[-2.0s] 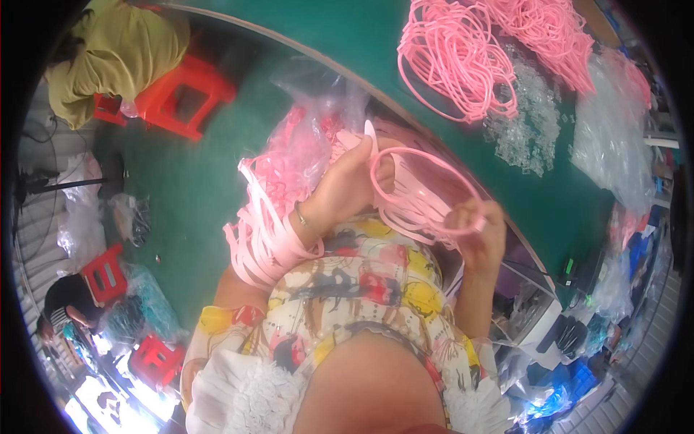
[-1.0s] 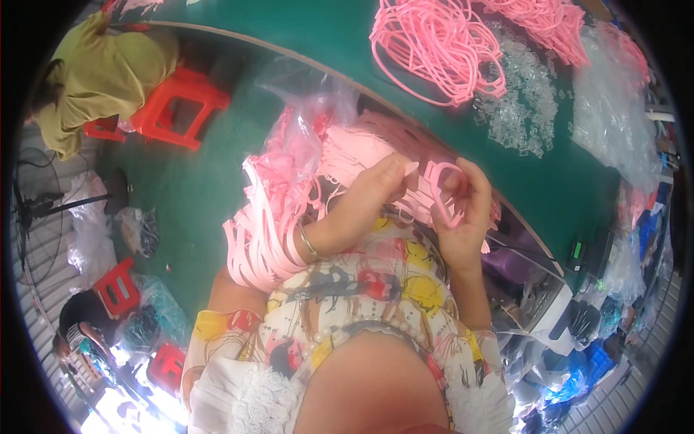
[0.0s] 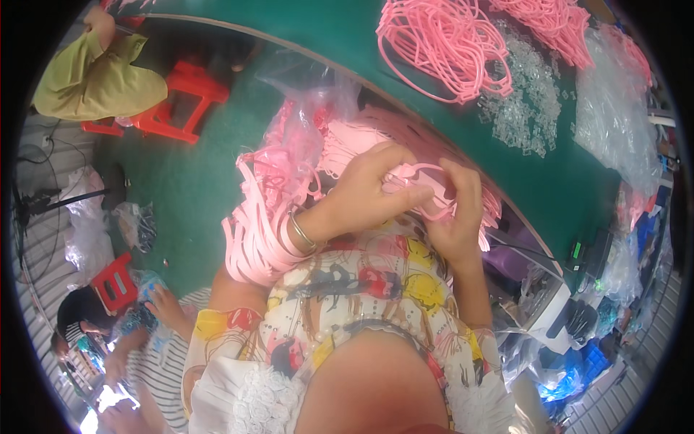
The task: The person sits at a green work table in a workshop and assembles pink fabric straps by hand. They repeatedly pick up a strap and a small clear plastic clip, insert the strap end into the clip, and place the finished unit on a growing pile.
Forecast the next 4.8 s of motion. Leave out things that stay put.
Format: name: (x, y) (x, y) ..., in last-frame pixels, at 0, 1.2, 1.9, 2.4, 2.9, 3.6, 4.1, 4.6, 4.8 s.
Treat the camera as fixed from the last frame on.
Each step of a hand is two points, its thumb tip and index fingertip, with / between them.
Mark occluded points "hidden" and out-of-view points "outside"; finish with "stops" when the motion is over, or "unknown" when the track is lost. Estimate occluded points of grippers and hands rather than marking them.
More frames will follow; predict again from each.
flat pale pink strap: (403, 177) (428, 208) (438, 221) (445, 220) (447, 227) (442, 227) (441, 229) (437, 235) (435, 239)
small clear plastic clip: hidden hidden hidden hidden hidden (476, 137) (460, 219) (453, 226) (450, 225)
left hand: (413, 176)/(415, 170) (406, 202)/(396, 211) (423, 204)/(409, 211) (440, 195)/(427, 204) (477, 144)/(484, 127) (473, 147)/(475, 138) (452, 215)/(459, 211) (438, 221)/(448, 220) (429, 226)/(445, 225)
right hand: (419, 200)/(442, 159) (442, 222)/(440, 208) (459, 234)/(460, 233) (465, 235)/(467, 236) (459, 237)/(462, 240) (457, 238)/(461, 239) (460, 236)/(464, 236) (455, 235)/(454, 235) (455, 237)/(451, 237)

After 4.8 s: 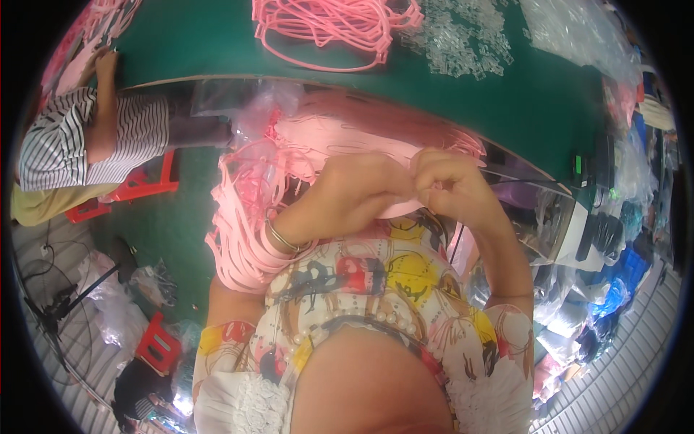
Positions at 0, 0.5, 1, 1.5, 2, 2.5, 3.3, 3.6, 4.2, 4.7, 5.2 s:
pink cord loop: hidden hidden hidden (391, 140) (391, 141) (406, 151) hidden hidden (369, 153) (265, 104) (203, 110)
flat pale pink strap: (403, 208) (409, 191) (399, 211) (387, 193) (397, 187) (391, 185) (390, 196) (388, 187) (378, 181) (300, 144) (268, 119)
small clear plastic clip: (415, 187) (407, 185) (402, 200) (394, 185) (399, 187) (392, 185) (390, 196) (389, 186) (373, 181) (273, 105) (211, 98)
left hand: (391, 197)/(407, 190) (398, 194)/(403, 190) (394, 211)/(398, 214) (385, 183)/(382, 194) (393, 191)/(393, 191) (387, 192)/(388, 187) (383, 205)/(385, 193) (378, 191)/(385, 201) (359, 181)/(378, 194) (279, 135)/(297, 99) (233, 129)/(228, 87)
right hand: (425, 198)/(423, 200) (414, 188)/(414, 195) (407, 198)/(407, 200) (398, 182)/(402, 178) (406, 188)/(411, 185) (404, 191)/(406, 189) (398, 182)/(399, 193) (393, 185)/(397, 192) (390, 191)/(385, 174) (324, 199)/(310, 166) (326, 152)/(309, 134)

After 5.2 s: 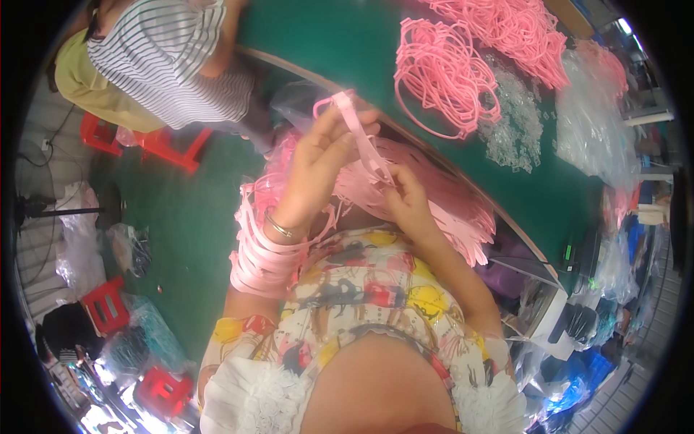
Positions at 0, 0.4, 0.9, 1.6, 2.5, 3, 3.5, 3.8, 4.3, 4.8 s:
pink cord loop: (330, 104) (308, 95) (290, 92) hidden hidden hidden hidden hidden hidden hidden
flat pale pink strap: (363, 141) (353, 138) (353, 139) (332, 139) (318, 144) (335, 173) (257, 228) (263, 233) hidden hidden
small clear plastic clip: (342, 100) (313, 94) (290, 93) (281, 105) (276, 97) hidden hidden hidden hidden hidden
pink cord loop: hidden hidden hidden hidden hidden (422, 115) (422, 115) (422, 115) (420, 121) (408, 137)
left hand: (351, 134)/(355, 100) (328, 119)/(327, 93) (304, 108)/(303, 90) (285, 128)/(290, 106) (283, 116)/(283, 97) (286, 164)/(289, 166) (365, 156)/(372, 149) (406, 136)/(408, 125) (402, 102)/(395, 94) (371, 110)/(378, 110)
right hand: (386, 189)/(378, 169) (403, 183)/(391, 172) (407, 187)/(392, 169) (368, 184)/(357, 165) (359, 194)/(348, 187) (335, 163)/(323, 153) (263, 248)/(246, 224) (293, 247)/(295, 234) (444, 141)/(446, 127) (463, 145)/(456, 125)

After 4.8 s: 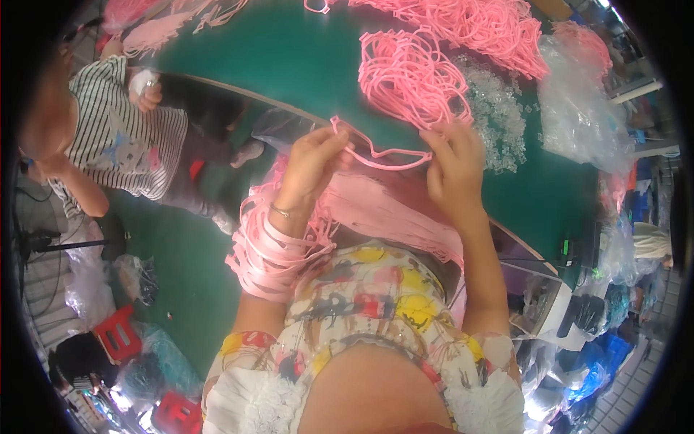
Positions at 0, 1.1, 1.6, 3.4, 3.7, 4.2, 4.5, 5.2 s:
pink cord loop: (382, 155) (401, 260) (429, 277) (371, 248) (367, 234) (361, 214) hidden hidden
flat pale pink strap: hidden (453, 255) (459, 270) (386, 233) (368, 209) (361, 199) hidden hidden
left hand: (343, 133)/(352, 131) (394, 256)/(399, 249) (426, 271)/(432, 264) (371, 227)/(381, 230) (355, 214)/(362, 207) (354, 209)/(352, 199) (351, 225)/(356, 218) (367, 211)/(368, 211)
right hand: (438, 156)/(428, 137) (451, 257)/(457, 248) (448, 272)/(449, 262) (395, 226)/(391, 234) (379, 217)/(373, 207) (363, 200)/(366, 203) (361, 228)/(359, 215) (381, 220)/(386, 213)

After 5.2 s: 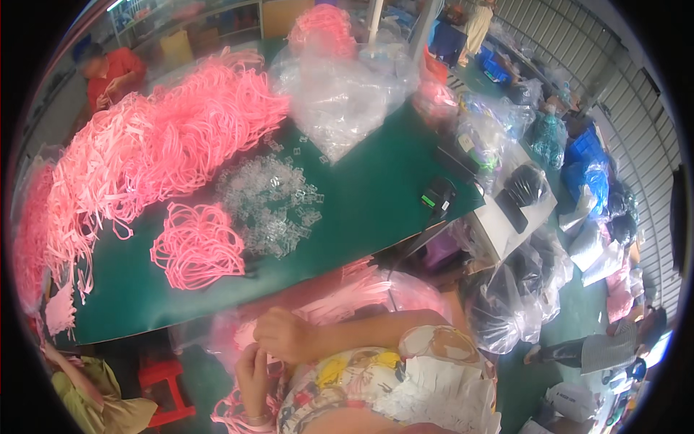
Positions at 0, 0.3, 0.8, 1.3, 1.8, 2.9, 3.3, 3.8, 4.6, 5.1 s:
flat pale pink strap: hidden hidden (265, 351) (272, 348) (283, 351) (298, 349) (298, 350) (300, 347) (294, 352) (296, 355)
small clear plastic clip: hidden hidden hidden hidden hidden hidden (277, 239) (286, 221) (284, 348) (286, 351)
left hand: (261, 350)/(265, 346) (263, 355)/(266, 353) (253, 361)/(262, 365) (264, 364)/(268, 369) (277, 367)/(280, 371) (297, 365)/(297, 363) (298, 366)/(298, 365) (297, 363)/(298, 362) (292, 359)/(294, 363) (294, 360)/(292, 358)
right hand: (266, 352)/(264, 346) (273, 348)/(268, 335) (271, 341)/(276, 345) (275, 330)/(272, 332) (284, 332)/(279, 332) (287, 246)/(286, 243) (280, 235)/(278, 232) (286, 226)/(286, 224) (282, 342)/(281, 342) (291, 349)/(288, 345)

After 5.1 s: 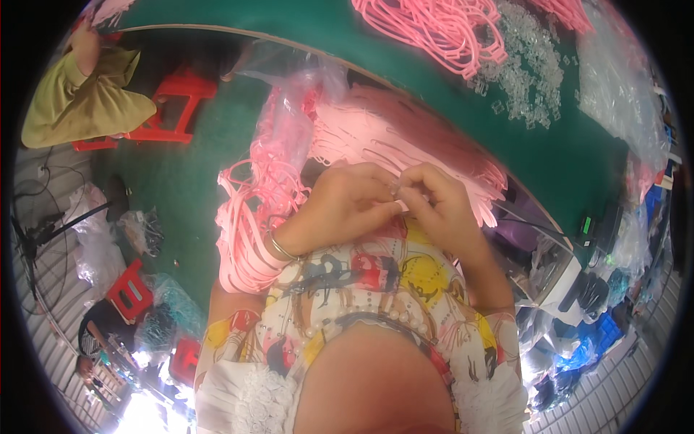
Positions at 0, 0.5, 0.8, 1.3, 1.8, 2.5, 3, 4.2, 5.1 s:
flat pale pink strap: (401, 205) (401, 210) (402, 210) (403, 210) (402, 212) (417, 203) (402, 209) (396, 206) (398, 198)
small clear plastic clip: (395, 189) (399, 197) (399, 198) (400, 198) (400, 197) (516, 139) hidden (394, 195) (398, 194)
left hand: (394, 208)/(393, 203) (394, 213)/(396, 206) (395, 214)/(394, 208) (395, 217)/(397, 209) (395, 218)/(397, 211) (399, 216)/(399, 210) (401, 218)/(402, 211) (384, 208)/(383, 208) (388, 200)/(398, 185)
right hand: (403, 193)/(403, 185) (406, 203)/(402, 190) (407, 204)/(404, 193) (411, 212)/(412, 200) (410, 209)/(411, 199) (515, 143)/(522, 138) (409, 206)/(409, 197) (411, 204)/(406, 192) (408, 197)/(404, 195)

